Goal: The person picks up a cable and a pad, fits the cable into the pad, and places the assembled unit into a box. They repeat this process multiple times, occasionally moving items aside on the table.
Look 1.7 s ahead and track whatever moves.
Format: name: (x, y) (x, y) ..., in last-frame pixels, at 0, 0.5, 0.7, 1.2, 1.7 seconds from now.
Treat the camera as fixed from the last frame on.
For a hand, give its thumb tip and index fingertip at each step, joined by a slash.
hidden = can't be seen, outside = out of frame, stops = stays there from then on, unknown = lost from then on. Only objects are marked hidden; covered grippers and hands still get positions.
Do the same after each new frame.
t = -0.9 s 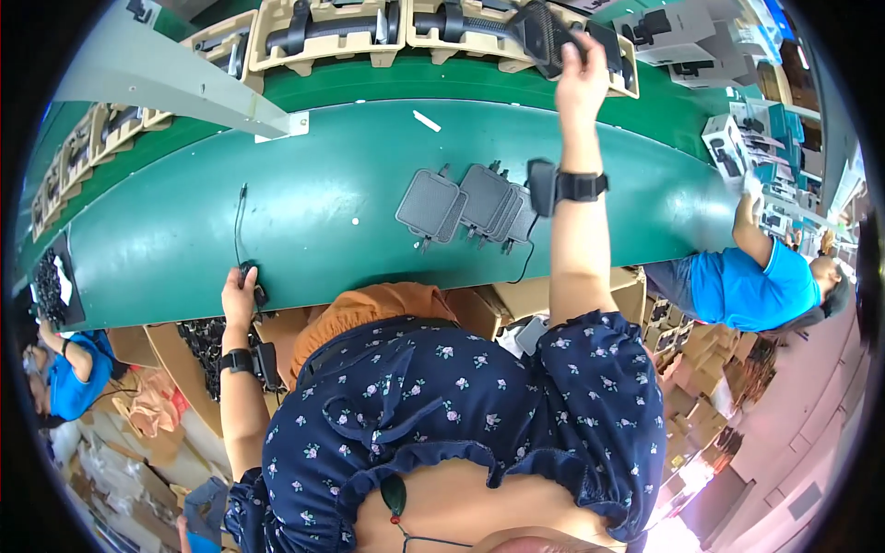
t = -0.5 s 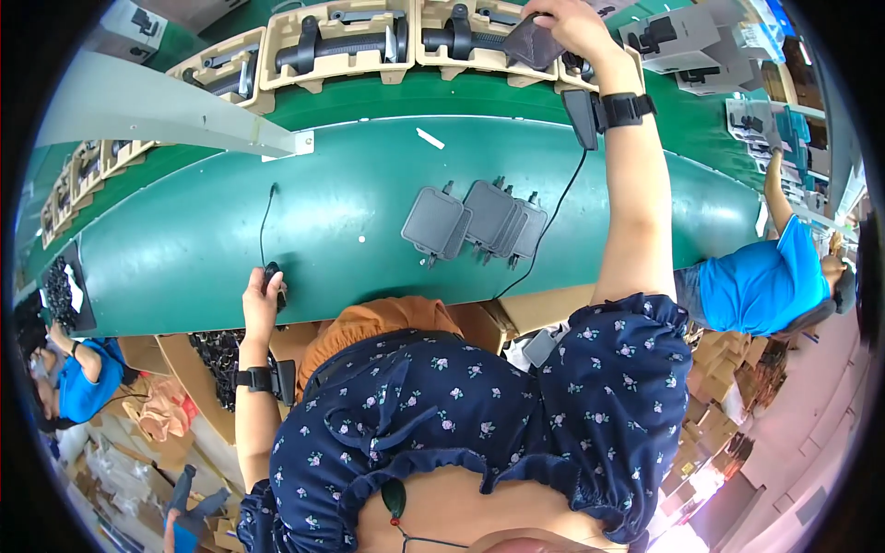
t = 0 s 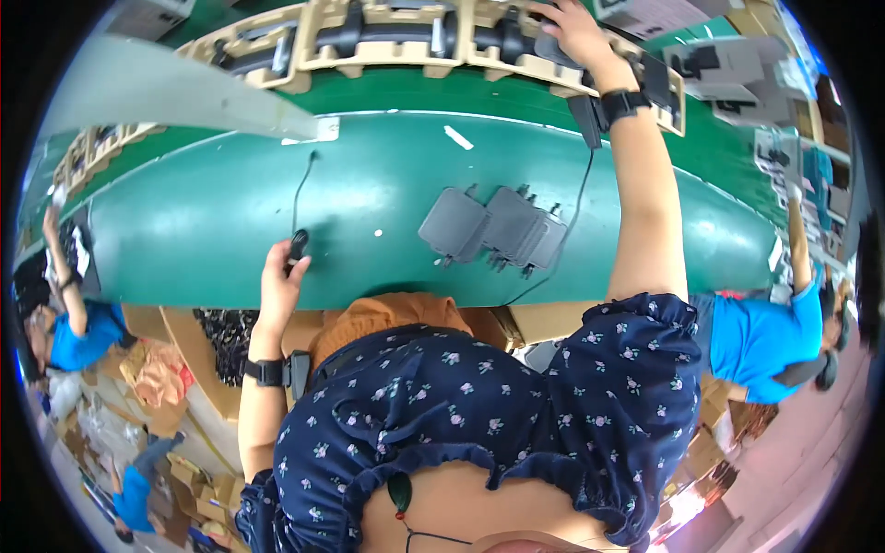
bundled black cable: (297, 246) (342, 248) (367, 165) (372, 215) (420, 171)
left hand: (307, 256)/(296, 243) (347, 258)/(338, 227) (343, 242)/(286, 177) (363, 230)/(369, 231) (395, 210)/(381, 173)
right hand: (551, 24)/(541, 10) (356, 260)/(349, 226) (365, 193)/(359, 186) (383, 219)/(388, 208) (423, 171)/(417, 167)

